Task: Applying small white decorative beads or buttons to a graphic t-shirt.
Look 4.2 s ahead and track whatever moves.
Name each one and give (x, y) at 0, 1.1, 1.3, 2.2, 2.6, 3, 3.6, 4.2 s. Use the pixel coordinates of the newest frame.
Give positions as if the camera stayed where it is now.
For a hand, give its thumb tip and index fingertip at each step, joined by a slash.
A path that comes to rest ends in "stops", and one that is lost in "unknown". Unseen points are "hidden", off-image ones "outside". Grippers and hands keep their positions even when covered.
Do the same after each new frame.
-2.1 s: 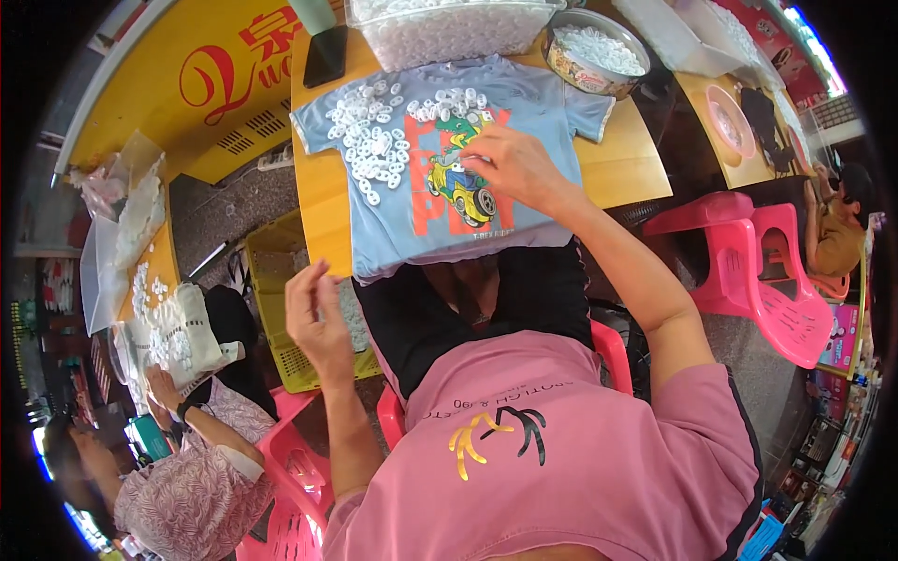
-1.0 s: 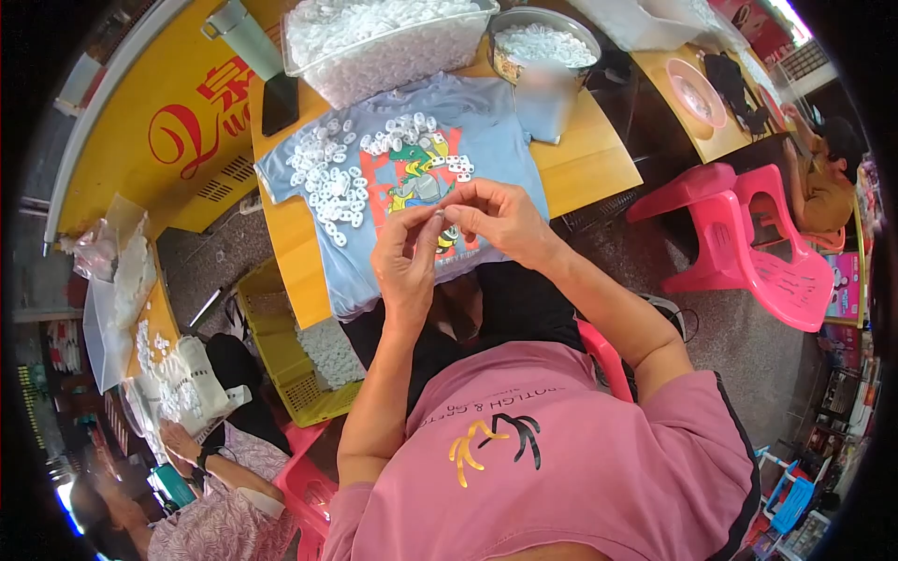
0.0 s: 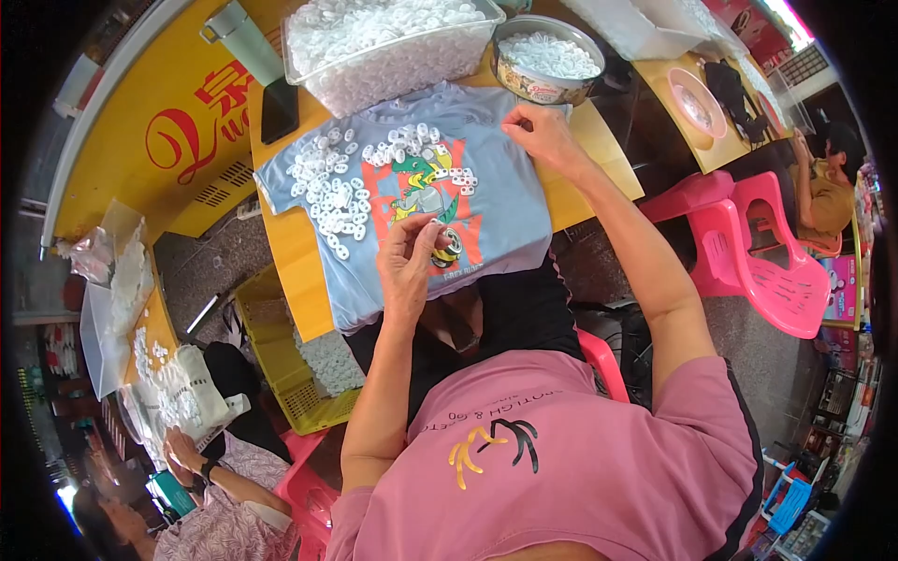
right hand: (507, 128)/(507, 120) (502, 130)/(498, 128) (504, 138)/(503, 133) (497, 156)/(502, 149) (497, 150)/(495, 143) (469, 177)/(466, 176) (462, 205)/(451, 208) (453, 213)/(447, 211)

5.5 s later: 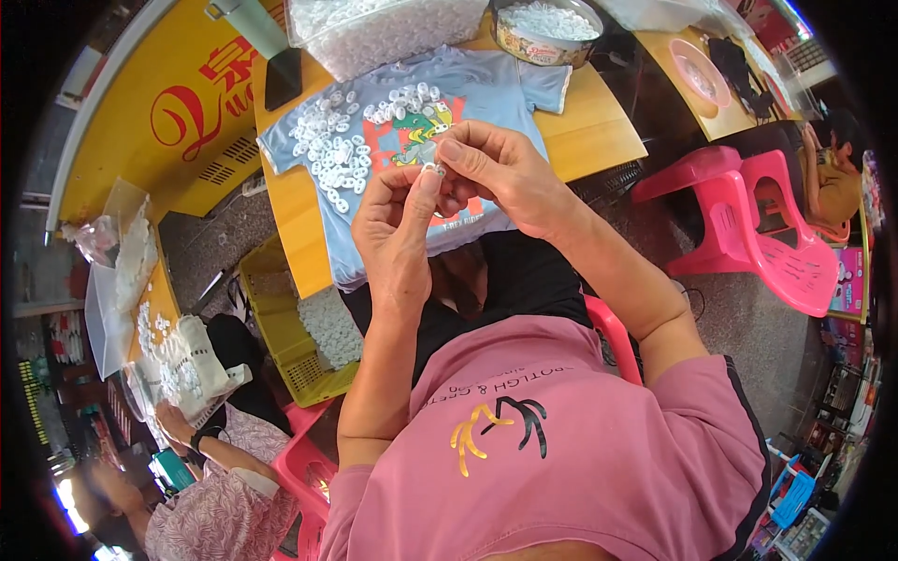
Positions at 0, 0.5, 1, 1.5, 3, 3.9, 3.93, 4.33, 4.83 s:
small white plastic insert: (431, 167) (425, 168) (438, 189) (444, 172) (437, 185) (414, 189) (415, 190) (406, 181) (422, 159)
white oval plastic button: hidden hidden hidden hidden hidden hidden hidden (443, 100) (441, 125)
left hand: (429, 173)/(429, 172) (427, 174)/(426, 175) (435, 189)/(439, 195) (445, 178)/(445, 181) (433, 190)/(434, 192) (410, 195)/(414, 194) (411, 195)/(414, 194) (402, 185)/(405, 185) (417, 164)/(423, 165)
right hand: (449, 144)/(438, 161) (437, 165)/(438, 159) (458, 187)/(462, 176) (459, 179)/(461, 171) (462, 174)/(463, 169) (439, 92)/(443, 82) (438, 93)/(442, 82) (448, 99)/(443, 99) (455, 130)/(442, 127)

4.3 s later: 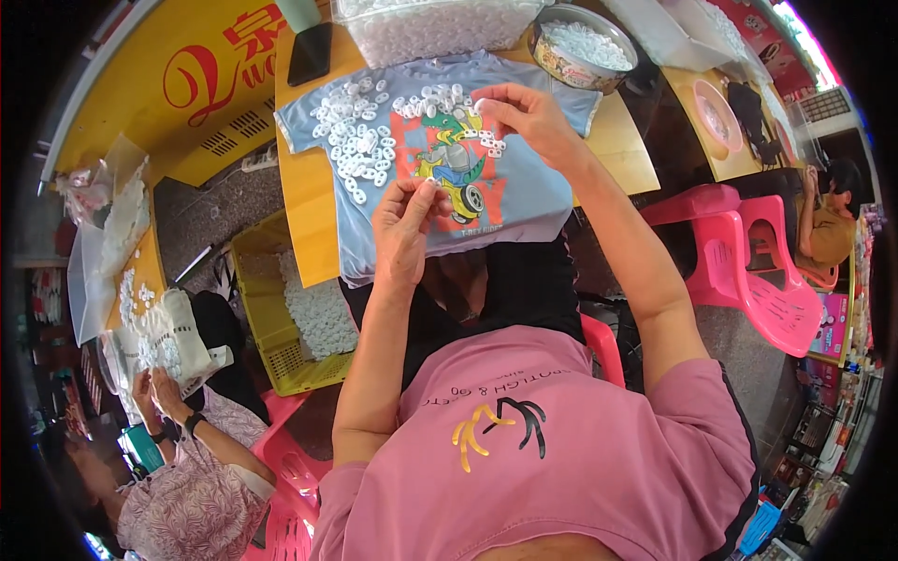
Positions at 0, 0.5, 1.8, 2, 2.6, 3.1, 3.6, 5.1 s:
small white plastic insert: (431, 181) (458, 163) (454, 166) (455, 166) (448, 176) (413, 200) (348, 234) hidden
white oval plastic button: (477, 105) (481, 132) (462, 157) (461, 156) (451, 171) (415, 198) (350, 231) hidden
left hand: (426, 185)/(428, 185) (454, 168)/(457, 169) (451, 169)/(454, 174) (452, 168)/(454, 173) (426, 181)/(435, 170) (407, 208)/(446, 190) (342, 236)/(366, 212) (464, 167)/(461, 159)
right hand: (484, 106)/(476, 104) (496, 140)/(481, 134) (476, 164)/(466, 146) (479, 164)/(467, 147) (470, 171)/(458, 155) (435, 202)/(434, 156) (379, 228)/(368, 173) (485, 153)/(475, 149)

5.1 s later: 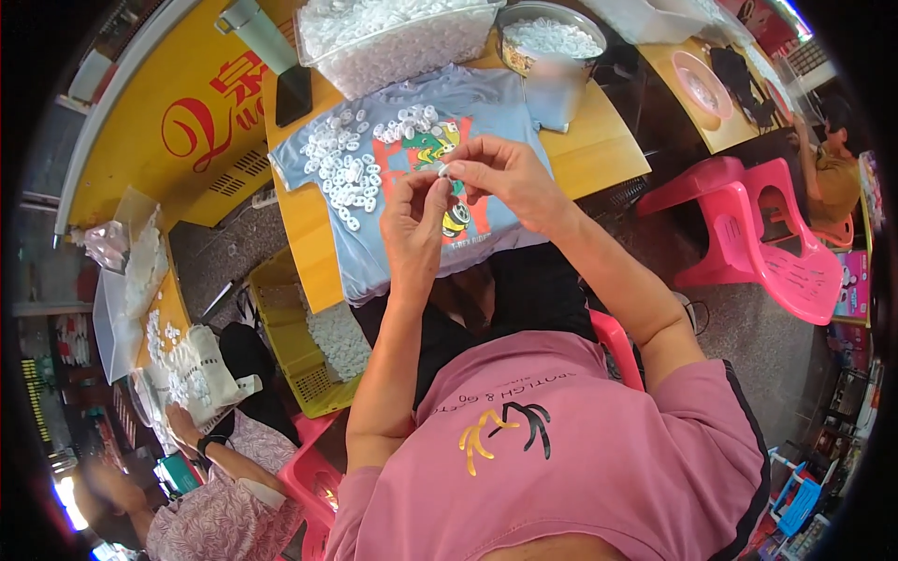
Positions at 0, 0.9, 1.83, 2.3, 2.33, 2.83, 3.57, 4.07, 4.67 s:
small white plastic insert: (443, 171) (463, 196) (434, 182) (426, 182) (426, 181) (433, 166) (433, 172) stops
left hand: (441, 183)/(439, 176) (460, 199)/(456, 195) (431, 186)/(433, 185) (425, 185)/(427, 184) (423, 184)/(426, 183) (429, 172)/(430, 170) (432, 176)/(435, 174) stops
right hand: (457, 167)/(449, 164) (474, 193)/(466, 176) (492, 129)/(495, 125) (500, 122)/(499, 118) (499, 118)/(496, 112) (462, 143)/(451, 144) (450, 152)/(446, 160) (446, 161)/(448, 161) (445, 154)/(446, 167)

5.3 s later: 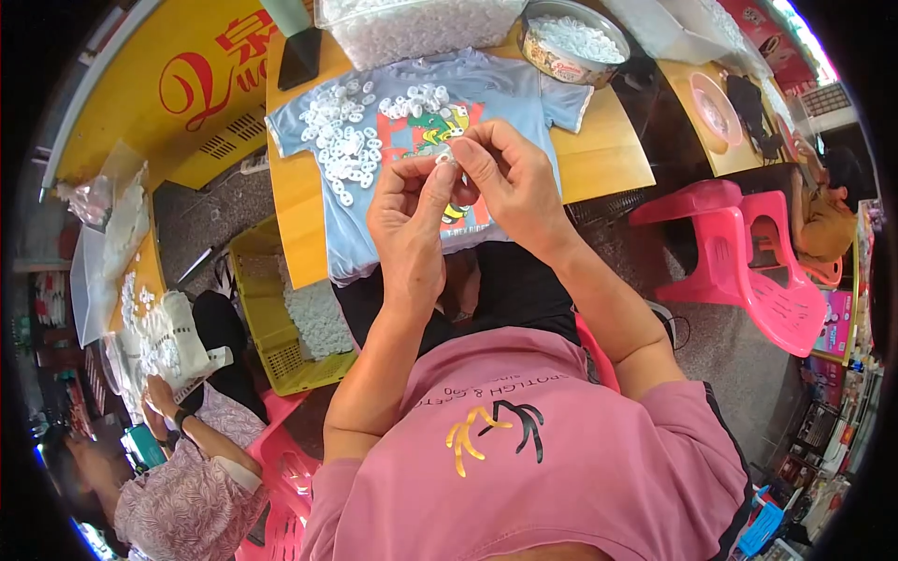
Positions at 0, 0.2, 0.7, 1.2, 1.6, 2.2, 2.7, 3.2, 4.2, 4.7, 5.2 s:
small white plastic insert: (445, 158) (447, 161) (443, 165) (439, 168) (440, 172) (435, 177) (438, 175) (449, 188) (457, 190) (409, 179) (409, 183)
left hand: (444, 164)/(443, 163) (446, 168)/(444, 166) (443, 173)/(440, 169) (438, 177)/(435, 174) (439, 180)/(434, 177) (436, 185)/(431, 180) (437, 180)/(436, 179) (450, 194)/(448, 191) (459, 193)/(459, 193) (406, 187)/(406, 182) (406, 189)/(405, 184)
right hand: (459, 144)/(460, 155) (460, 144)/(460, 157) (458, 148)/(454, 162) (456, 151)/(446, 162) (457, 151)/(447, 165) (449, 161)/(449, 164) (447, 165)/(446, 163) (466, 185)/(473, 179) (468, 190)/(477, 190) (479, 108)/(481, 103) (446, 92)/(439, 85)

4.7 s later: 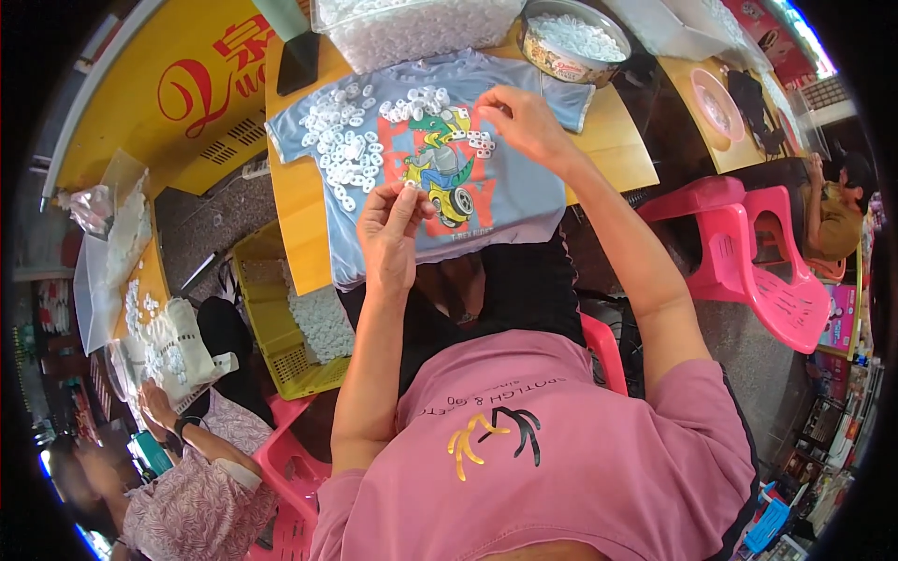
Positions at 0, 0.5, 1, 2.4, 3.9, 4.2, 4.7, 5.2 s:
small white plastic insert: (411, 184) (412, 187) (410, 178) (429, 175) (436, 177) (439, 178) (440, 184) (396, 250)
white oval plastic button: hidden (438, 93) (451, 124) (444, 171) (442, 170) (443, 173) (441, 179) (396, 247)
left hand: (409, 192)/(408, 187) (408, 194)/(408, 188) (407, 185)/(407, 181) (424, 184)/(422, 173) (432, 183)/(434, 183) (435, 187)/(437, 186) (428, 199)/(425, 183) (384, 263)/(428, 219)
right hand: (480, 110)/(482, 105) (446, 94)/(439, 87) (460, 122)/(450, 119) (466, 170)/(450, 154) (463, 177)/(453, 159) (461, 182)/(454, 167) (460, 181)/(445, 158) (414, 246)/(395, 181)

